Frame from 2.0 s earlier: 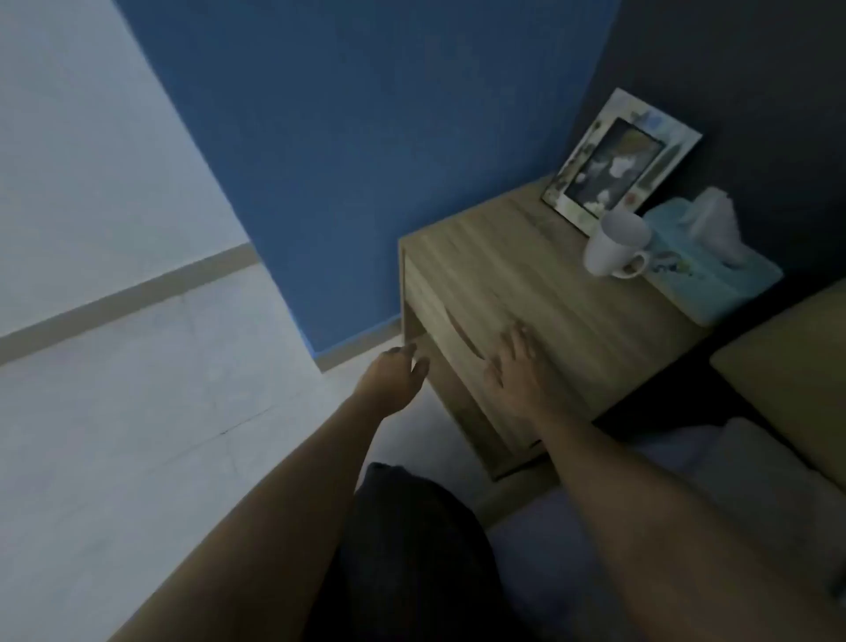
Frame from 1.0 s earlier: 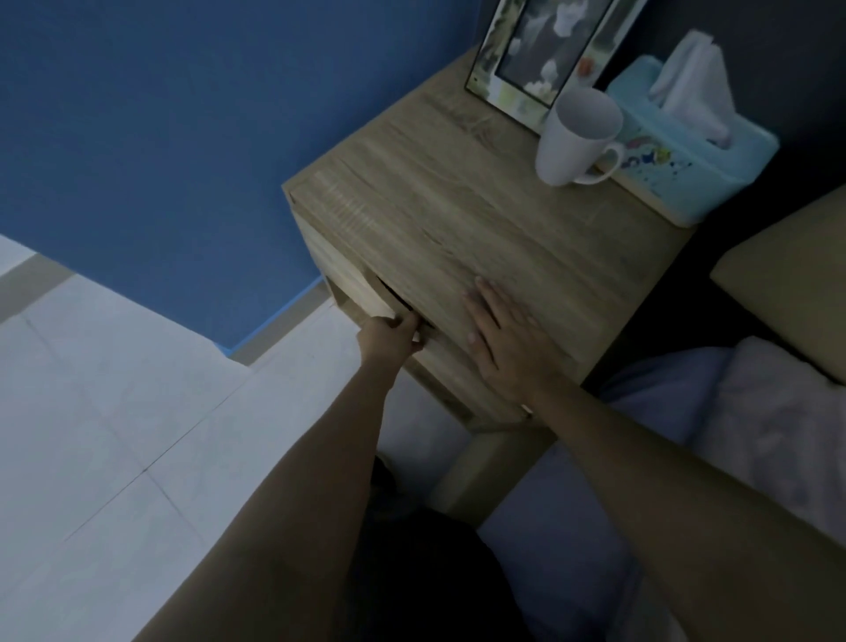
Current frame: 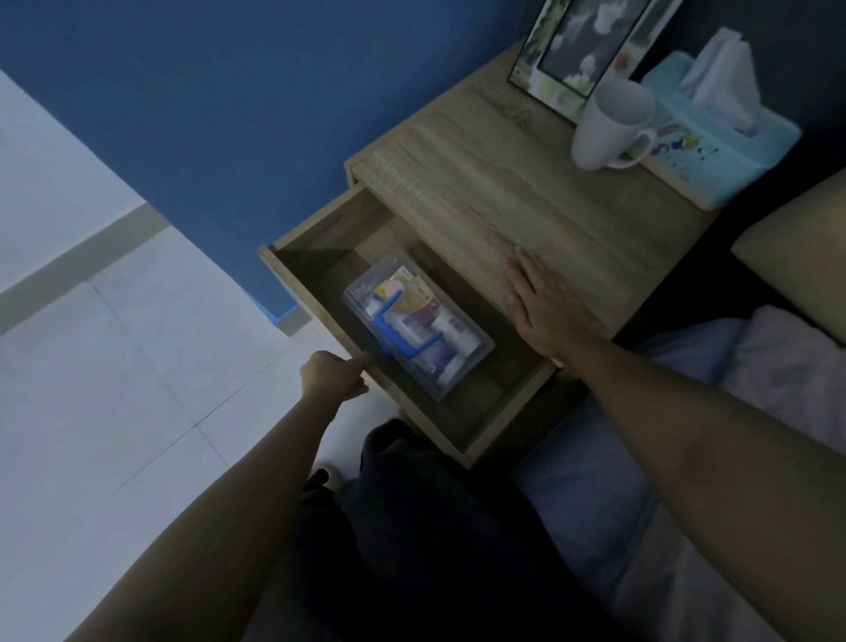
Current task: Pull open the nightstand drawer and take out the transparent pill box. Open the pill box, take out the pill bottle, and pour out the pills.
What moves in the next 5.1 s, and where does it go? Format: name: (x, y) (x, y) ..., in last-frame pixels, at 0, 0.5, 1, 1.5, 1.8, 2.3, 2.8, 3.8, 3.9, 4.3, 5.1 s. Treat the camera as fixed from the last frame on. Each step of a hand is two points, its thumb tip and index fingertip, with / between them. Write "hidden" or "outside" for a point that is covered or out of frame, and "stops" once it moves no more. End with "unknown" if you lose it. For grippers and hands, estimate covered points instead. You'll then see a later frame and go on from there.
transparent pill box with blue handle: (418, 324) (412, 327) (414, 316) (400, 310) (406, 294) (506, 125) (491, 117) (486, 122) stops
left hand: (365, 350)/(360, 372) (386, 278)/(371, 261) (389, 299)/(375, 270) (372, 277)/(349, 260) (351, 229)/(310, 200) (404, 144)/(356, 103) (423, 153)/(401, 124) (475, 175)/(472, 190) (471, 178)/(471, 190) (453, 207)/(443, 210) (424, 187)/(388, 136)
right hand: (509, 292)/(511, 259) (444, 350)/(474, 327) (422, 347)/(490, 336) (411, 336)/(486, 326) (415, 301)/(494, 280) (532, 125)/(584, 93) (524, 135)/(547, 108) (513, 156)/(501, 121) (514, 156)/(501, 120) (504, 173)/(501, 124) (554, 48)/(532, 18)

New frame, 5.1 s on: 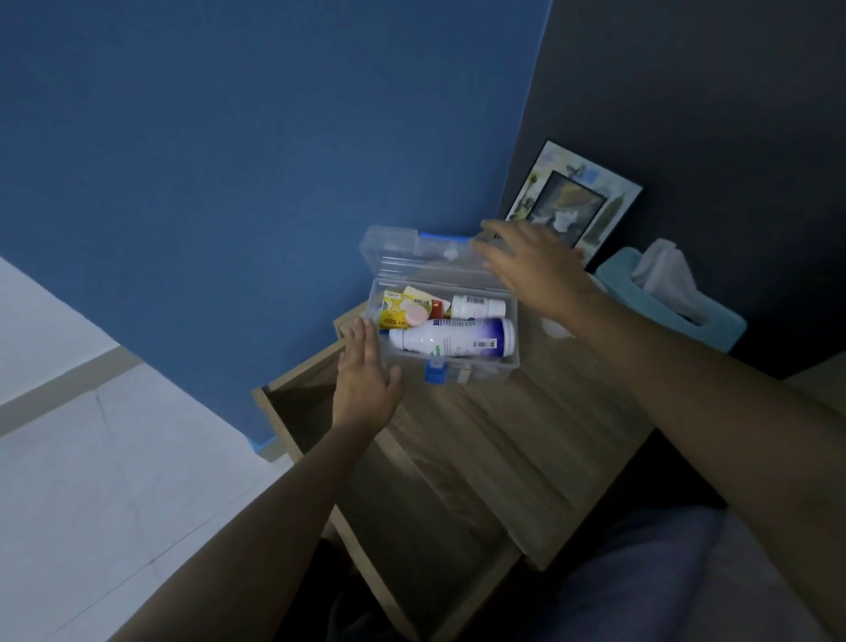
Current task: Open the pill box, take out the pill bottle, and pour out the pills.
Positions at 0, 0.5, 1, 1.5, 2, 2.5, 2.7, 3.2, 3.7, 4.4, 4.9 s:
small clear pill bottle: (416, 316) (416, 316) (416, 316) (417, 316) (409, 309) (420, 286) (452, 318) (488, 355) (492, 356) stops
round pink bottle cap: (416, 312) (416, 312) (416, 312) (417, 314) (408, 305) (419, 281) (449, 314) (482, 350) (483, 347) (483, 352) (483, 359)
left hand: (394, 361)/(366, 316) (403, 358)/(374, 318) (401, 362)/(375, 321) (399, 360)/(378, 320) (397, 360)/(377, 321) (392, 345)/(374, 311) (403, 310)/(405, 294) (490, 346)/(484, 336) (490, 350)/(488, 338) (488, 354)/(483, 344) (494, 343)/(471, 346)
right hand: (505, 263)/(487, 240) (477, 240)/(483, 193) (451, 254)/(452, 207) (422, 310)/(403, 300) (412, 307)/(393, 294) (415, 296)/(402, 263) (442, 334)/(457, 271) (465, 373)/(502, 278) (478, 367)/(482, 319) (483, 365)/(483, 329) (483, 369)/(490, 329)

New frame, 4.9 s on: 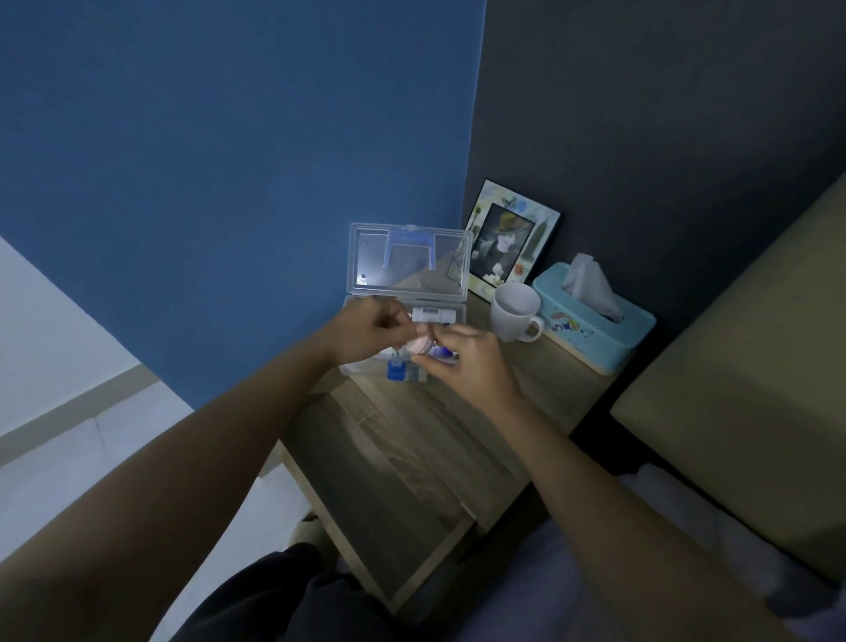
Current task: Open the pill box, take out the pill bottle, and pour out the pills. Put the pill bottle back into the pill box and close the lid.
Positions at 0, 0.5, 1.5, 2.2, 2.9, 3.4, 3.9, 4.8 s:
small clear pill bottle: (423, 345) (428, 344) (475, 414) (481, 428) stops
round pink bottle cap: (419, 344) (423, 344) (444, 411) (458, 422) stops
white mug: (514, 311) (514, 311) (514, 311) (514, 311) (514, 311) (514, 311) (512, 310) (508, 373)
left hand: (424, 329)/(410, 336) (426, 331)/(415, 336) (447, 422)/(437, 404) (458, 429)/(455, 404) (450, 417)/(443, 393) (440, 429)/(434, 395) stops
right hand: (418, 352)/(424, 322) (423, 351)/(429, 320) (466, 431)/(478, 410) (474, 444)/(487, 429) (488, 429)/(499, 411) (553, 326)/(547, 330) (542, 314)/(527, 320) (545, 383)/(529, 384)

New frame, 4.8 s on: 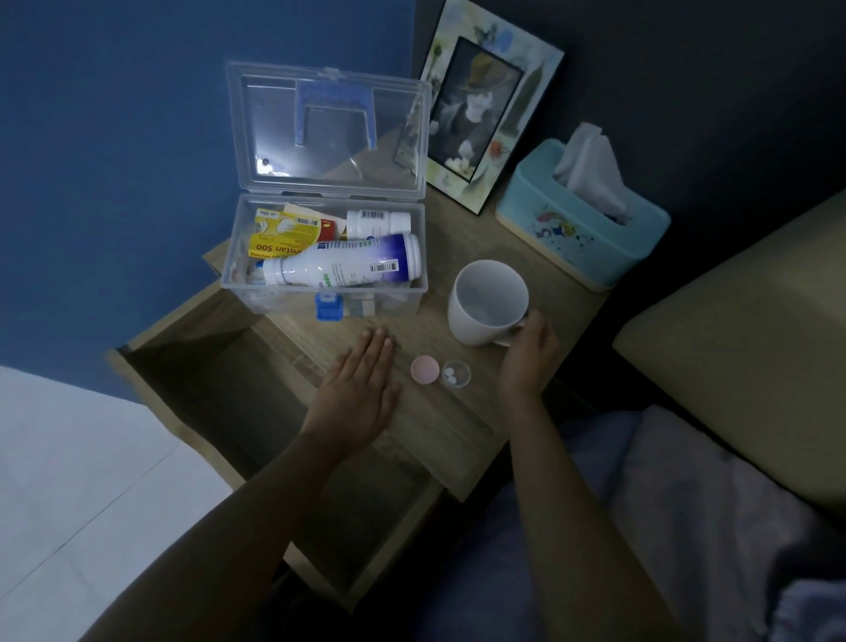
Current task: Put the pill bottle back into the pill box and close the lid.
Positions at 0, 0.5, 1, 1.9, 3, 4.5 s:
left hand: (396, 380)/(386, 333) (399, 382)/(388, 335) (341, 356)/(318, 316) (230, 273)/(241, 267) (221, 239)/(252, 267) (318, 309)/(332, 323)
right hand: (535, 313)/(513, 315) (476, 152)/(463, 159) (423, 101)/(421, 136) (386, 146)/(381, 117) (321, 313)/(320, 213) (327, 300)/(320, 217)

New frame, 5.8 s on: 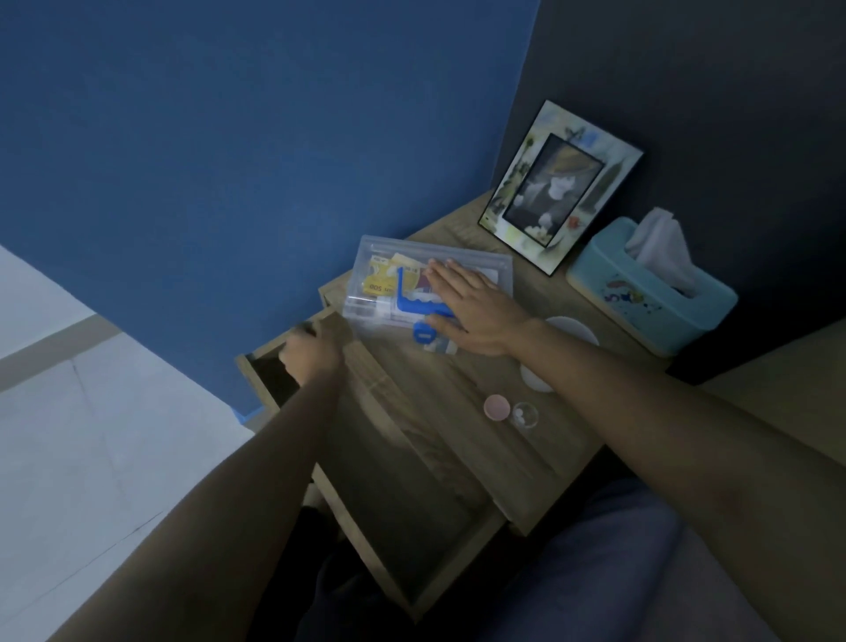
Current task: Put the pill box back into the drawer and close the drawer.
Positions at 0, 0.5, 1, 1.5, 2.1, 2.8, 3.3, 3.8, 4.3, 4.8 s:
transparent pill box with blue handle: (428, 291) (430, 291) (430, 289) (364, 286) (357, 417) (372, 431) (362, 437) (366, 434) (364, 437) (357, 447)
left hand: (311, 325)/(319, 335) (378, 256)/(350, 275) (373, 256)/(350, 281) (282, 227)/(269, 272) (307, 344)/(302, 354) (335, 388)/(337, 374) (330, 394)/(330, 380) (335, 394)/(327, 386) (331, 385)/(327, 380) (250, 394)/(235, 400)
right hand: (430, 316)/(431, 267) (454, 266)/(495, 239) (447, 263)/(488, 250) (397, 255)/(477, 270) (393, 421)/(472, 434) (376, 455)/(445, 462) (375, 464)/(435, 464) (382, 457)/(435, 460) (390, 456)/(430, 463) (391, 400)/(420, 361)

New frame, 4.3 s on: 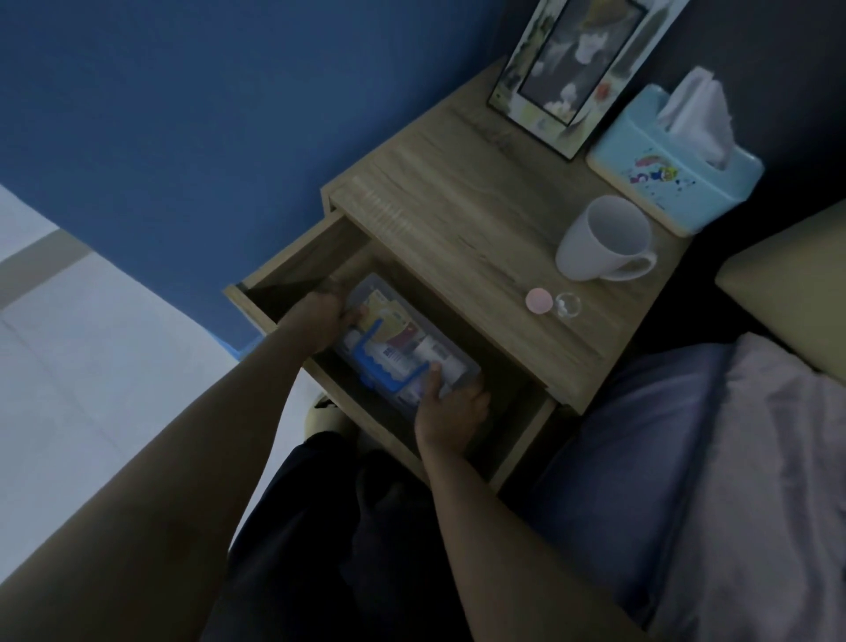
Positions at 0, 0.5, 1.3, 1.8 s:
wooden nightstand drawer: (393, 360) (397, 368) (406, 300) (426, 294)
left hand: (357, 299)/(347, 296) (271, 316)/(248, 327) (344, 218)/(352, 242) (353, 203)/(353, 228)
right hand: (436, 363)/(472, 365) (433, 305)/(455, 262) (439, 318)/(458, 267) (443, 311)/(462, 267)

